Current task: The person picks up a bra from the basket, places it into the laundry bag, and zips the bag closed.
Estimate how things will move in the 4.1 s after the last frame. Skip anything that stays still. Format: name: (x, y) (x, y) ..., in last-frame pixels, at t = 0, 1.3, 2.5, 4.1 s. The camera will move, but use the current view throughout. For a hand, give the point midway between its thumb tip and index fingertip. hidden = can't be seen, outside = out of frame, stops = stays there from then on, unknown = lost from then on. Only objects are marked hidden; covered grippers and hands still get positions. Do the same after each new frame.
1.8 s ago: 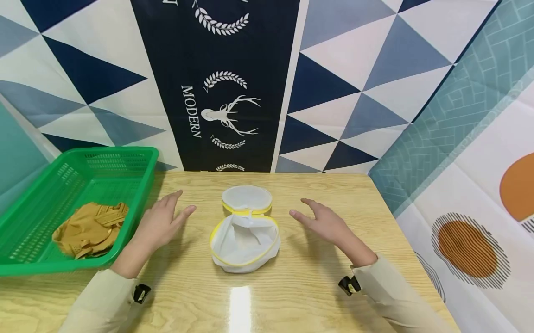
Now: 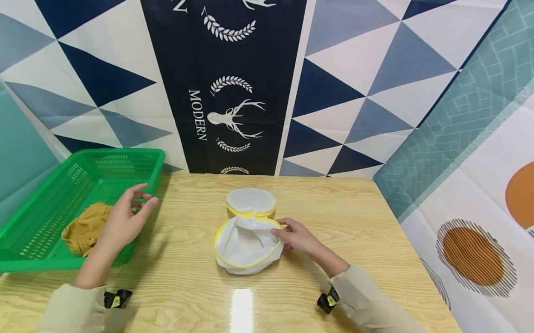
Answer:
left hand: (159, 191) (83, 201) (88, 214) unknown

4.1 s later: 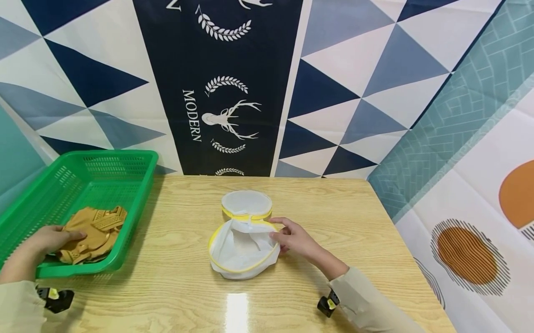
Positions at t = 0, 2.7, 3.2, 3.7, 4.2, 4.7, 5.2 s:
mustard yellow bra: hidden hidden hidden (118, 203) (133, 204) (145, 207) (152, 210)

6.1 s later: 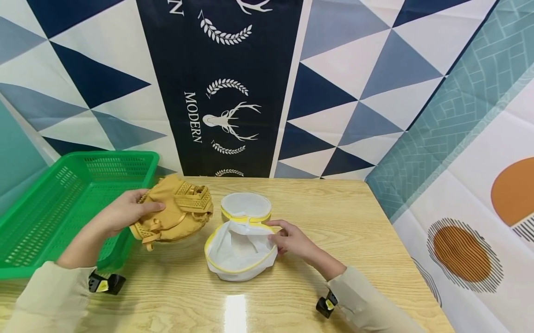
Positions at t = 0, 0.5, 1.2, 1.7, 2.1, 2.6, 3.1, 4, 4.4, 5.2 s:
mustard yellow bra: (173, 210) (183, 212) (191, 213) (192, 214) (193, 215) (196, 215) (203, 215) (218, 216) (224, 217) (232, 222)
white mesh laundry bag with yellow zipper: (242, 244) (241, 245) (243, 245) (243, 246) (243, 247) (243, 246) (243, 246) (244, 252) (243, 255) (242, 257)
left hand: (172, 201) (184, 200) (191, 202) (192, 203) (194, 207) (197, 206) (203, 205) (216, 206) (224, 206) (235, 206)

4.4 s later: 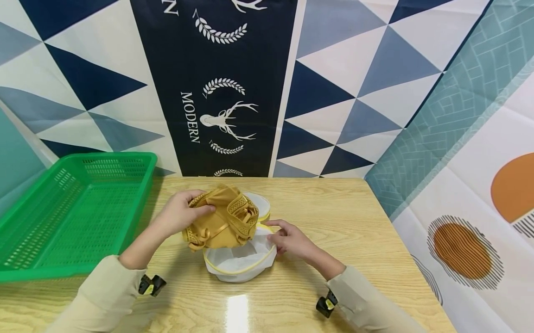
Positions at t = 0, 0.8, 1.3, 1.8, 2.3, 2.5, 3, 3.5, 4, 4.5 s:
mustard yellow bra: (222, 217) (230, 222) (238, 228) (246, 237) (247, 242) (247, 243) (247, 242) (247, 241) (238, 240) (236, 240)
left hand: (222, 206) (233, 206) (243, 212) (254, 224) (256, 233) (255, 234) (256, 234) (256, 229) (243, 216) (218, 215)

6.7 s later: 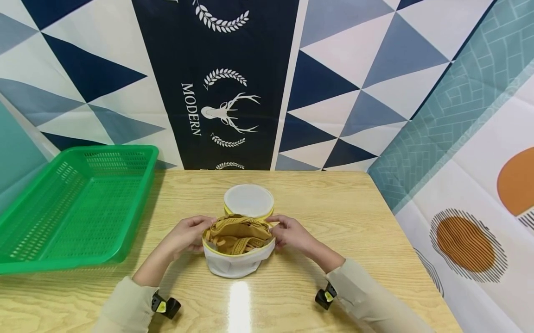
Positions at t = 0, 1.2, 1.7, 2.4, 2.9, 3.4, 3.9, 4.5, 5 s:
left hand: (224, 220) (230, 230) (233, 232) (233, 236) (234, 233) (234, 235) (234, 235) (233, 225) (225, 223)
right hand: (278, 225) (268, 228) (267, 229) (271, 226) (267, 231) stops

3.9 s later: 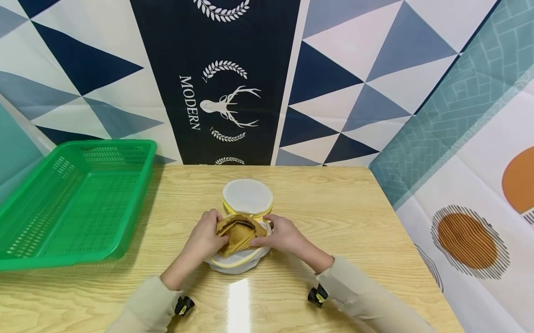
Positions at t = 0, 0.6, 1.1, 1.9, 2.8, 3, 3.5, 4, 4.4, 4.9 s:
mustard yellow bra: (239, 235) (237, 234) (237, 235) (237, 237) (236, 240) (235, 240) (237, 242) (240, 243) stops
left hand: (234, 232) (233, 222) (225, 220) (228, 227) (228, 224) (231, 222) (238, 228) (238, 230) (238, 228) (241, 224)

